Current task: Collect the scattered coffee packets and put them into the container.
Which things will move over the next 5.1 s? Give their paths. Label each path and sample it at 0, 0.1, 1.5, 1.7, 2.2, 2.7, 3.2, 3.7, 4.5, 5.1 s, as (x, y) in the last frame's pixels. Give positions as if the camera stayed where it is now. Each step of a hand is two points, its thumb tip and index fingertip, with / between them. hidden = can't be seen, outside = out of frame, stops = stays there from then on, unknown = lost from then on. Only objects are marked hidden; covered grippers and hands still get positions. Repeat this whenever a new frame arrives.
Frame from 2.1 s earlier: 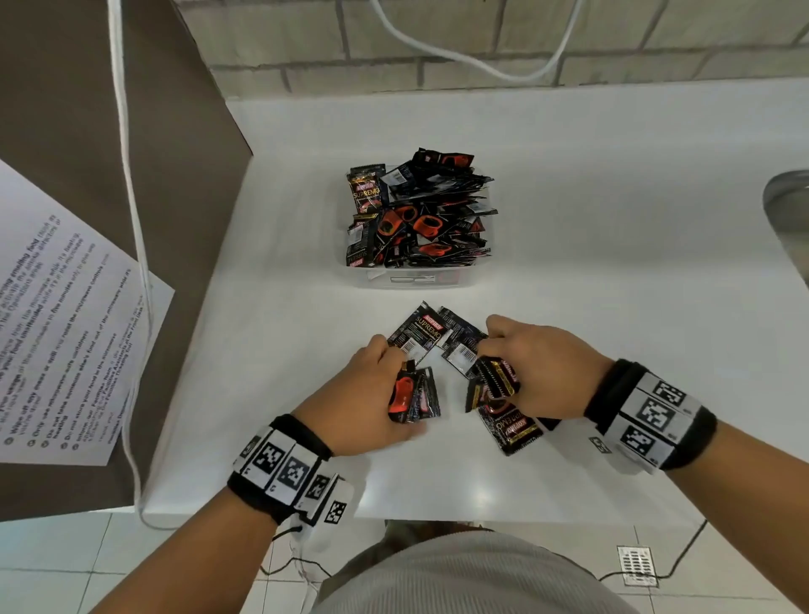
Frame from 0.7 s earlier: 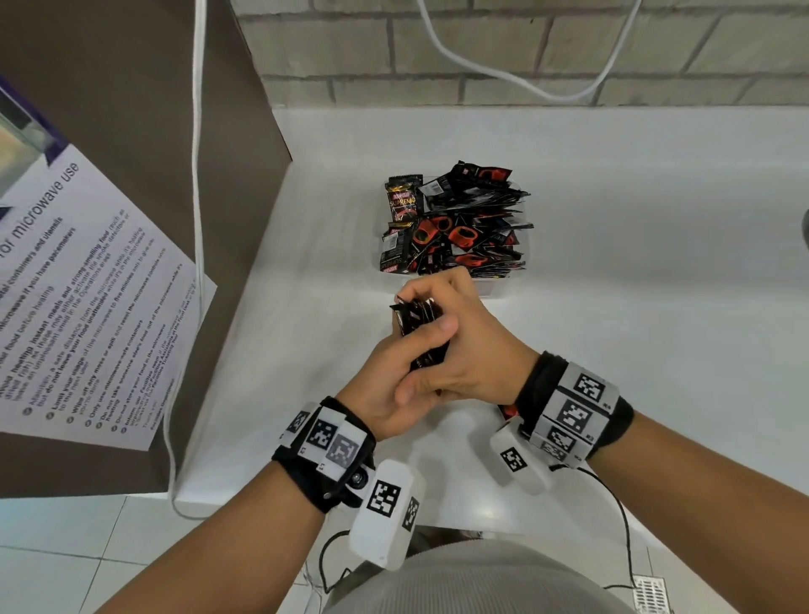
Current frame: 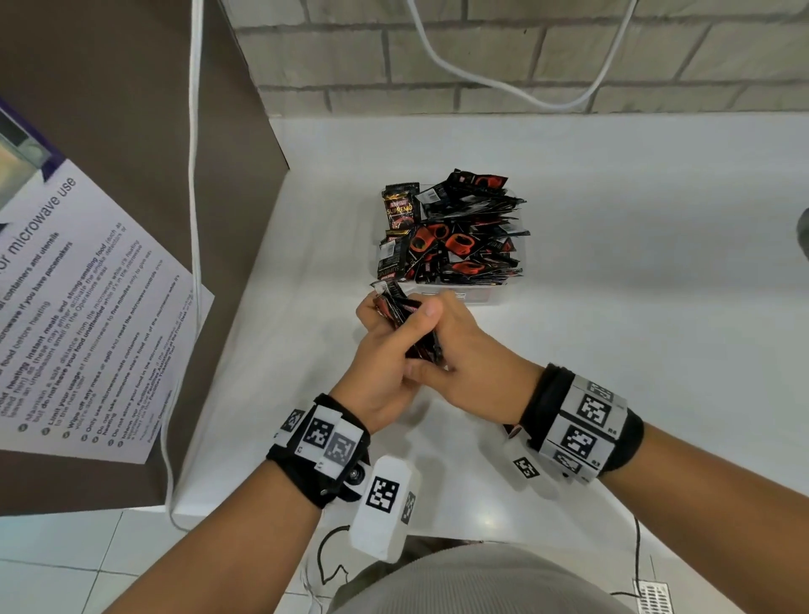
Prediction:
clear plastic container of coffee packets: (449, 241) (449, 241) (449, 241) (449, 241) (449, 241) (449, 241) (449, 241) (449, 241) (449, 241) (431, 283)
small stack of black coffee packets: (410, 322) (424, 312) hidden hidden hidden hidden hidden hidden hidden hidden
black coffee packet with red logo: hidden hidden (451, 347) (461, 347) (477, 350) (460, 364) (447, 369) (487, 410) hidden hidden
coffee packet with red cup picture: (533, 440) (533, 440) (533, 440) (533, 440) (533, 440) (519, 443) (527, 406) (561, 345) (445, 301) hidden
black coffee sachet: hidden hidden (574, 409) (567, 408) (562, 369) hidden hidden hidden hidden hidden
left hand: (440, 300)/(414, 298) (430, 285)/(439, 285) (446, 357)/(456, 334) (457, 368)/(467, 321) (445, 358)/(478, 348) (455, 384)/(453, 357) (449, 386)/(446, 378) (470, 421)/(485, 393) (466, 354)/(438, 232) (416, 342)/(436, 335)
right hand: (405, 361)/(401, 315) (416, 334)/(412, 291) (552, 398)/(543, 352) (566, 435)/(547, 383) (566, 379)/(558, 365) (519, 435)/(530, 422) (517, 414)/(533, 417) (544, 365)/(541, 326) (437, 270)/(431, 256) (444, 298)/(448, 270)

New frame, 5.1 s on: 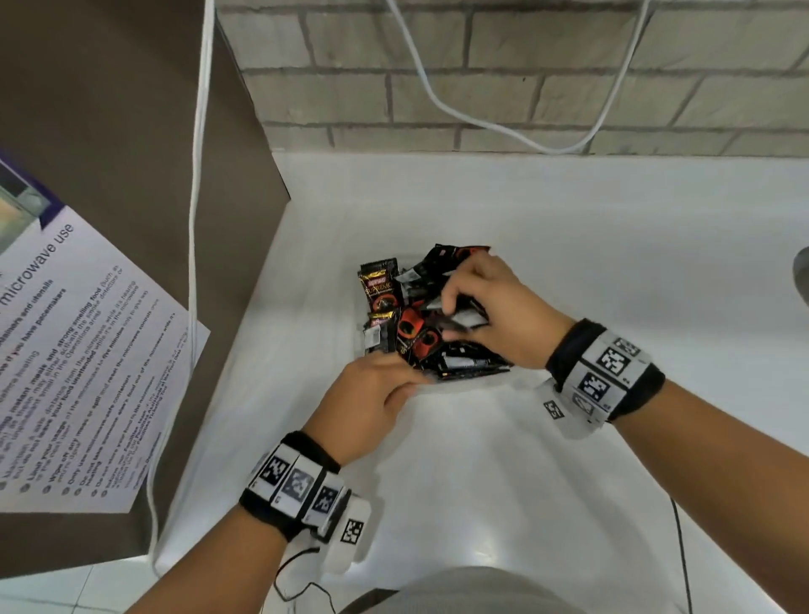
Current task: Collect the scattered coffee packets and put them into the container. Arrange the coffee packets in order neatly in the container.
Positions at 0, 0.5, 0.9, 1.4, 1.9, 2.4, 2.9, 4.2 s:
clear plastic container of coffee packets: (431, 322) (435, 377) stops
left hand: (415, 384)/(435, 377) (414, 433)/(402, 407) (424, 417)/(430, 399) (427, 398)/(392, 313) (434, 397)/(425, 308) (419, 429)/(400, 353) (418, 421)/(406, 356) (386, 404)/(395, 379)
right hand: (444, 341)/(449, 313) (428, 450)/(431, 370) (498, 392)/(476, 385) (462, 343)/(467, 279) (444, 359)/(450, 287) (437, 406)/(414, 365) (445, 399)/(431, 376) (431, 425)/(428, 370)

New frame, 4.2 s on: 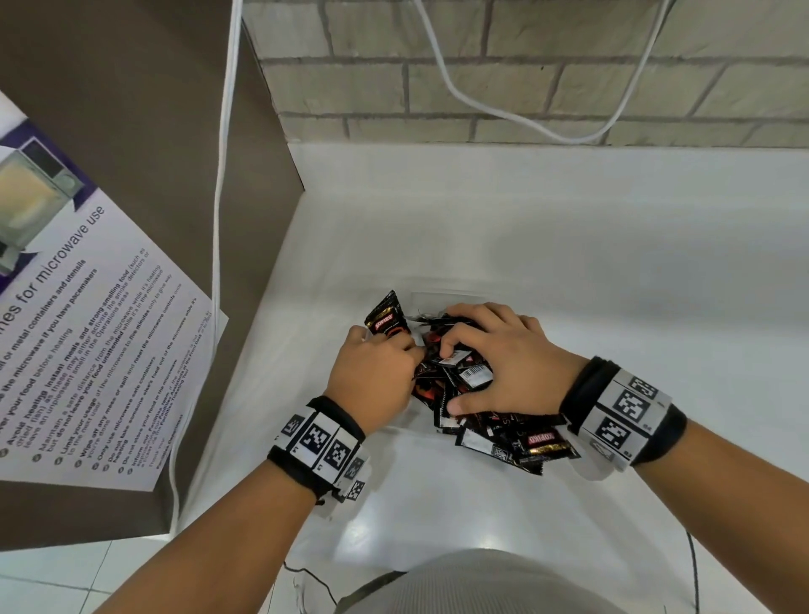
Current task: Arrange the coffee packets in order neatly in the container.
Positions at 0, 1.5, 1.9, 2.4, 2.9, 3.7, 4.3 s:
large bunch of black and red coffee packets: hidden hidden hidden (420, 355) (407, 340) (382, 329) (355, 314)
left hand: (401, 392)/(409, 368) (437, 392)/(440, 339) (409, 373)/(422, 358) (406, 367)/(426, 352) (391, 352)/(399, 345) (393, 335)/(397, 316) (371, 324)/(369, 296)
right hand: (447, 411)/(444, 357) (467, 427)/(444, 309) (463, 405)/(435, 334) (476, 381)/(452, 303) (468, 393)/(454, 313) (448, 396)/(439, 329) (488, 286)/(485, 276)

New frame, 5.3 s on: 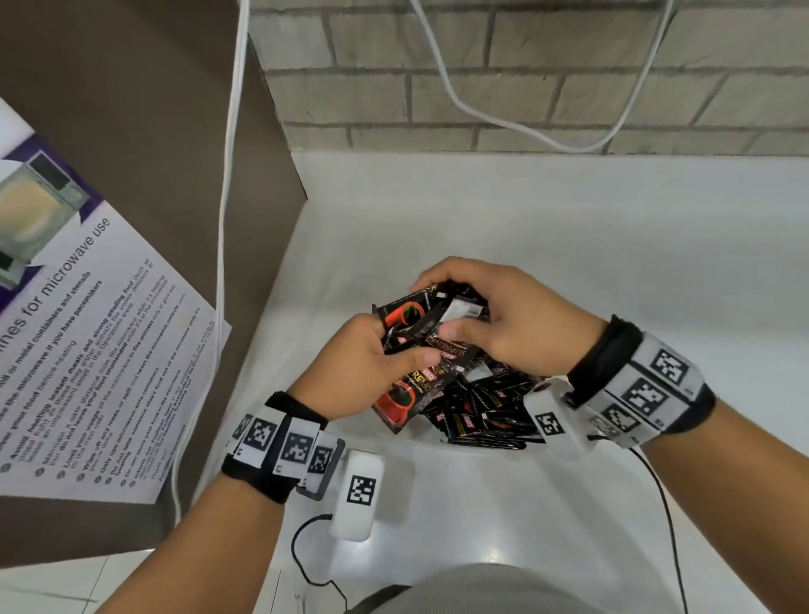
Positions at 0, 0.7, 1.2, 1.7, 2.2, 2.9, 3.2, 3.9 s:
large bunch of black and red coffee packets: (421, 342) (421, 292) (424, 298) (501, 281) (506, 296) (506, 295) (506, 294) (509, 272)
left hand: (433, 352)/(428, 342) (399, 261)/(399, 270) (401, 255)/(400, 275) (416, 381)/(404, 382) (441, 398)/(435, 372) (447, 402)/(456, 366) (402, 384)/(414, 372) (418, 411)/(423, 369)
right hand: (443, 327)/(415, 289) (442, 266)/(431, 257) (417, 312)/(418, 274) (501, 291)/(503, 257) (506, 302)/(508, 272) (506, 302)/(508, 272) (507, 300)/(508, 271) (510, 281)/(514, 247)

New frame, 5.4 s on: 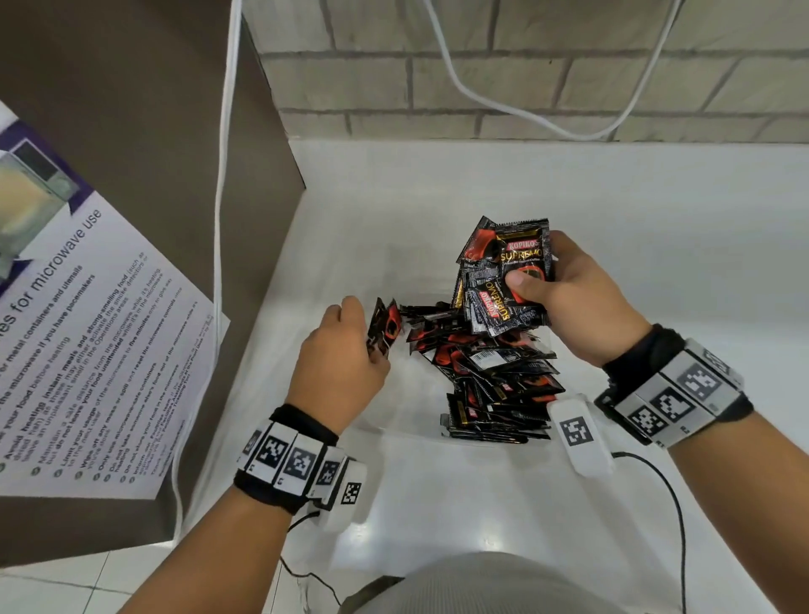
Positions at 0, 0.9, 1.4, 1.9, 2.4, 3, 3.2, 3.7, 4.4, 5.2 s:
large bunch of black and red coffee packets: (504, 275) (514, 276) (515, 276) (525, 274) (528, 274) (532, 292) (532, 291) (531, 296) (542, 290) (544, 291)
black and red coffee packet: (383, 327) (384, 329) (394, 333) (400, 319) hidden hidden hidden hidden (418, 372) (418, 372)
left hand: (373, 353)/(360, 330) (365, 315)/(362, 310) (377, 320)/(377, 298) (384, 327)/(391, 286) (421, 359)/(410, 302) (413, 335)/(417, 320) (397, 318)/(404, 326) (430, 304)/(456, 313) (431, 348)/(420, 321) (426, 336)/(418, 306)
right hand: (506, 275)/(510, 243) (516, 274)/(520, 242) (517, 275)/(521, 243) (529, 275)/(532, 243) (537, 275)/(539, 247) (540, 294)/(540, 268) (540, 293)/(541, 267) (535, 295)/(534, 269) (549, 287)/(547, 259) (548, 287)/(545, 262)

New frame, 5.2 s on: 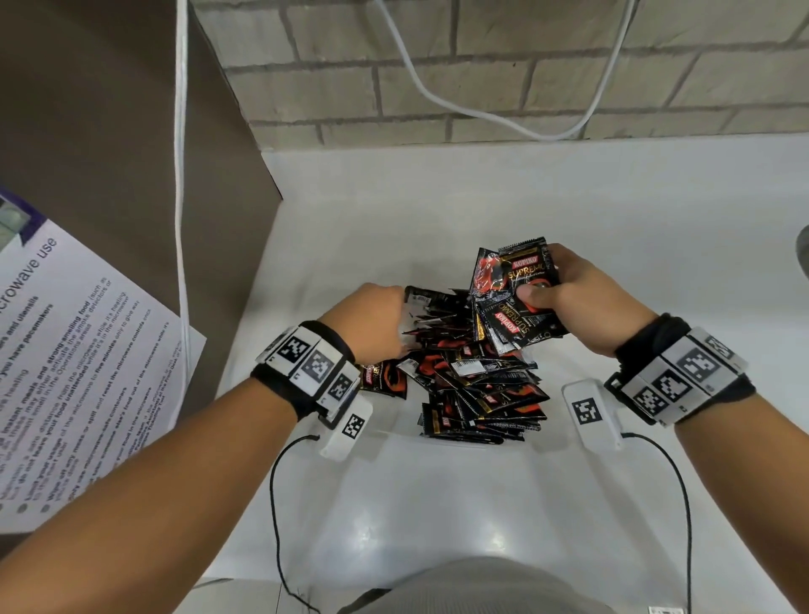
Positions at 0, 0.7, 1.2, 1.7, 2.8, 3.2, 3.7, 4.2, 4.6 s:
large bunch of black and red coffee packets: (517, 294) (504, 299) (501, 298) (503, 299) (478, 286) (478, 297) (496, 295) (493, 301) (485, 300)
black and red coffee packet: (384, 379) (384, 379) (384, 379) (384, 379) (385, 379) (375, 341) (392, 307) (385, 314) (382, 324)
left hand: (404, 344)/(394, 314) (391, 362)/(402, 314) (414, 362)/(421, 339) (417, 348)/(419, 340) (390, 390)/(380, 342) (362, 342)/(370, 327) (373, 300)/(379, 280) (375, 303)/(380, 304) (379, 313)/(396, 294)
right hand: (520, 289)/(516, 264) (508, 294)/(502, 269) (504, 293)/(501, 269) (506, 295)/(502, 270) (483, 277)/(478, 247) (484, 286)/(479, 257) (501, 286)/(498, 258) (497, 291)/(494, 263) (491, 290)/(487, 263)

